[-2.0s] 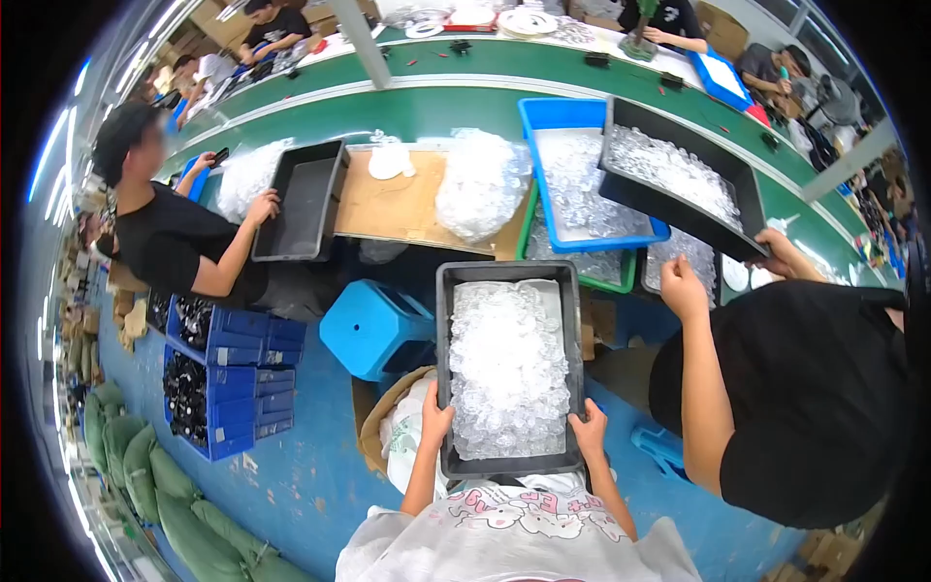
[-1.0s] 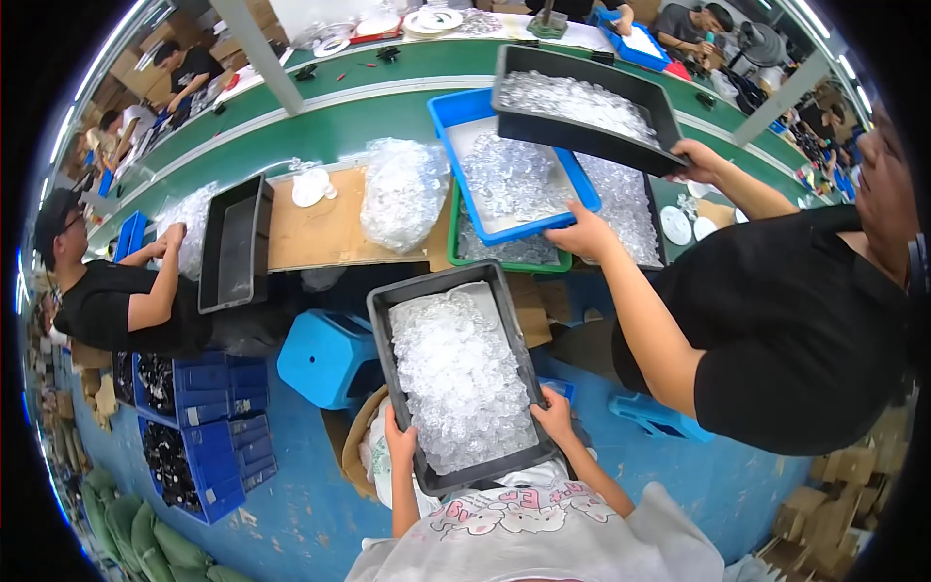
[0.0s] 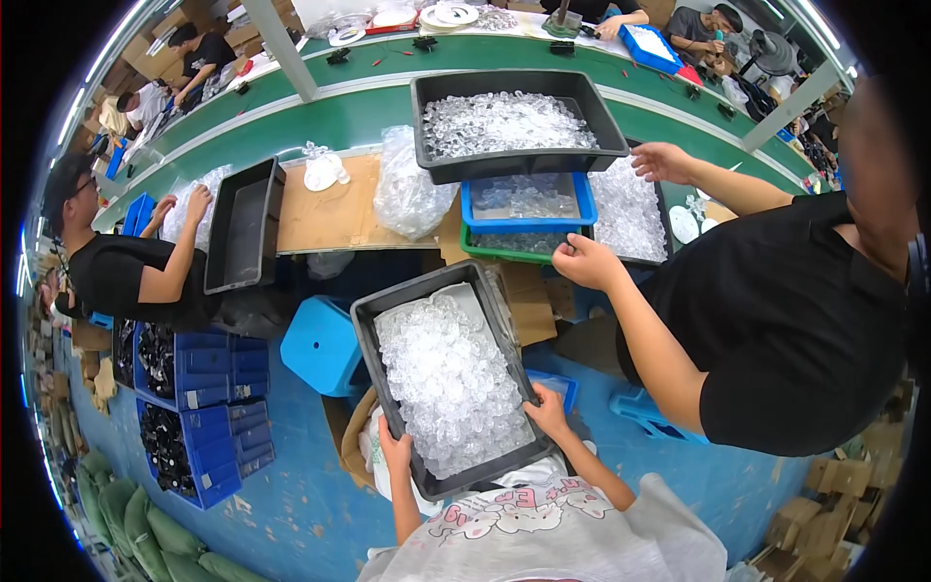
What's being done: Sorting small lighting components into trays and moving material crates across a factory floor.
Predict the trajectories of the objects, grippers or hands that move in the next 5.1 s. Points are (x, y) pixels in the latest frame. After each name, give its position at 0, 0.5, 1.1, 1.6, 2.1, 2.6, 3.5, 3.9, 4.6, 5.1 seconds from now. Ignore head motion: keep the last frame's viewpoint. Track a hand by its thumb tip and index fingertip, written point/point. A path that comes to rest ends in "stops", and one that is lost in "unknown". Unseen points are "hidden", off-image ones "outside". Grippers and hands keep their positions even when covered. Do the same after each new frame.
right hand: (530, 403)/(532, 398) (534, 415)/(545, 413) (529, 411)/(540, 411) (529, 409)/(539, 408) stops

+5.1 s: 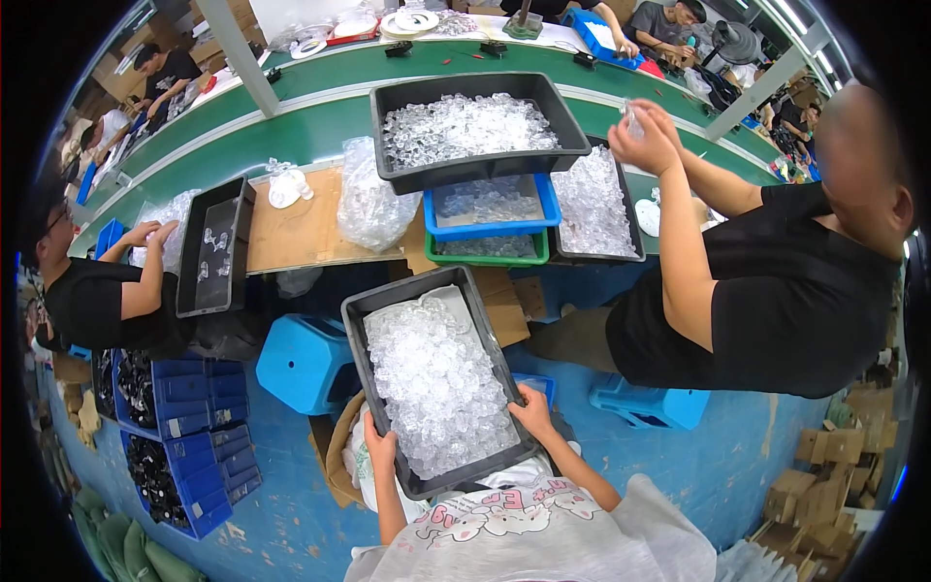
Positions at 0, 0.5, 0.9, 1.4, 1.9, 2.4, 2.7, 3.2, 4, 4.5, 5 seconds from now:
black tray of clear plastic parts with paper liner: (438, 381) (439, 382) (437, 383) (437, 381) (436, 377) (434, 377) (438, 372) (434, 362) (429, 353) stops
left hand: (393, 435)/(381, 409) (395, 435)/(382, 409) (397, 436)/(384, 411) (398, 435)/(386, 411) (397, 434)/(383, 411) (402, 432)/(388, 410) (407, 428)/(393, 407) (404, 417)/(390, 398) (397, 408)/(384, 386) stops
right hand: (514, 404)/(519, 399) (512, 402)/(520, 400) (512, 401)/(520, 396) (512, 396)/(518, 390) (510, 392)/(517, 389) (508, 389)/(518, 384) (510, 380)/(521, 376) (512, 367)/(518, 361) (505, 364)/(514, 358) stops

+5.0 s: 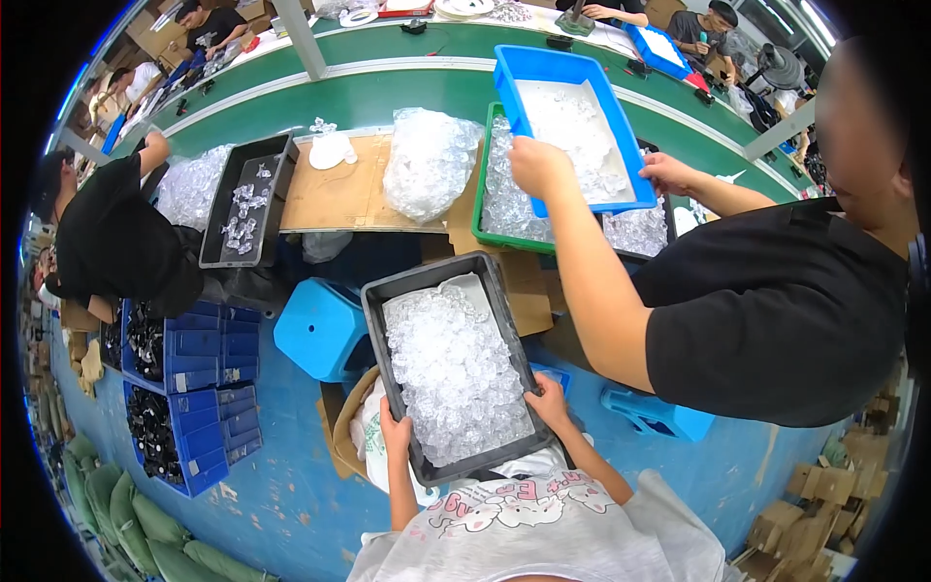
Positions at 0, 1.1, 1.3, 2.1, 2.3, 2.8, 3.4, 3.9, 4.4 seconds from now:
black tray of clear plastic parts with paper liner: (455, 367) (453, 367) (453, 363) (445, 415) (421, 399) stops
left hand: (408, 420)/(398, 394) (406, 425)/(391, 397) (399, 420)/(385, 391) (365, 356)/(374, 324) (317, 407)/(316, 387) (320, 456)/(319, 441) (324, 449)/(324, 435) (310, 449)/(308, 436) (318, 452)/(317, 440)
right hand: (529, 392)/(537, 389) (530, 400)/(541, 398) (534, 401)/(541, 397) (461, 499)/(480, 483) (409, 528)/(420, 516) (386, 494)/(390, 484) (376, 479)/(376, 471) (363, 476)/(362, 468) (366, 482)/(366, 473)

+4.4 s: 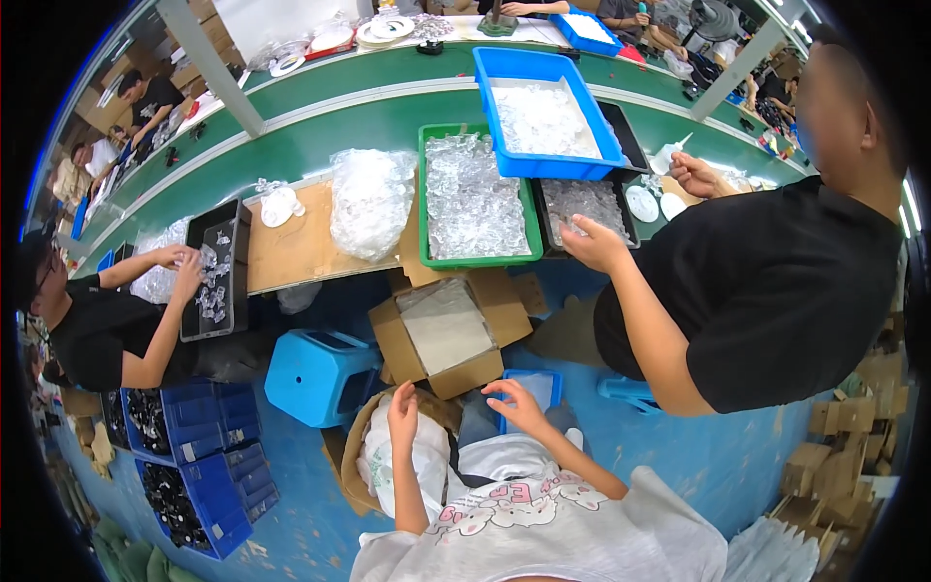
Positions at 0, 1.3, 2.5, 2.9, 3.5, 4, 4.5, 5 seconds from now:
blue tray of clear plastic parts: (544, 113) (544, 113) (544, 113) (544, 113) (544, 113) (305, 214) (273, 246) (263, 270)
left hand: (414, 399)/(410, 383) (407, 422)/(402, 403) (403, 394)/(396, 379) (430, 401)/(426, 384) (428, 386)/(423, 374) (276, 275)/(293, 262) (265, 314)/(269, 303) (265, 358)/(271, 358)
right hand: (494, 402)/(490, 392) (489, 401)/(484, 395) (519, 394)/(515, 390) (534, 391)/(531, 386) (538, 394)/(534, 391) (523, 396)/(519, 391) (529, 389)/(525, 385) (525, 375)/(521, 372)

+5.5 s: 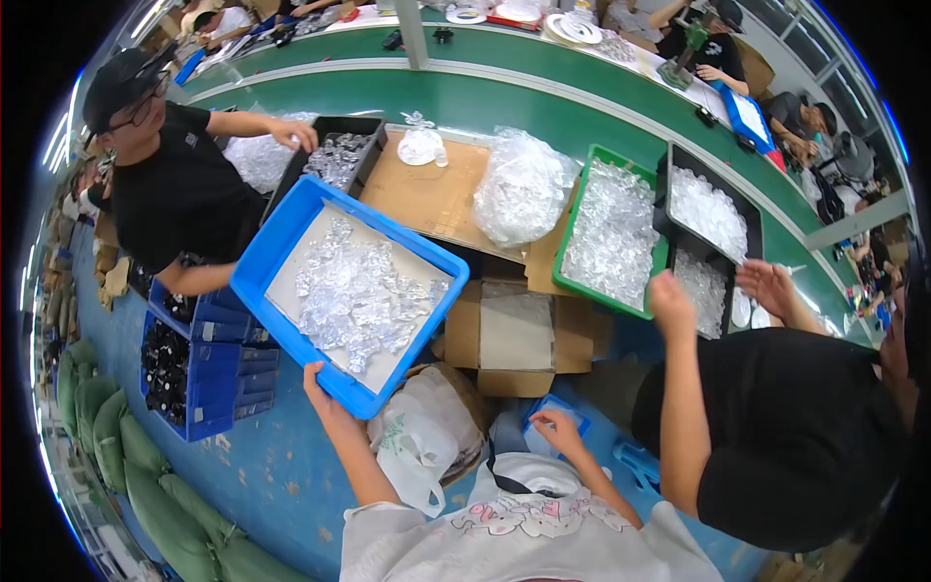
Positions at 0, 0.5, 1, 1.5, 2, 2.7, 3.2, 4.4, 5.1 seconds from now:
blue tray of clear plastic parts: (351, 292) (338, 286) (314, 93) stops
left hand: (316, 362)/(322, 361) (306, 351)/(311, 337) (268, 281)/(282, 263) (418, 323)/(440, 297) (440, 447)/(434, 444) (449, 422)/(445, 415) (454, 411)/(450, 404) (444, 429)/(439, 422) (446, 429)/(441, 422)
right hand: (538, 426)/(535, 421) (536, 430)/(534, 424) (541, 425)/(540, 420) (550, 434)/(548, 429) (580, 443)/(580, 440) (576, 441)/(576, 438) (576, 444)/(576, 442) (563, 438)/(562, 435) (562, 437)/(560, 434)

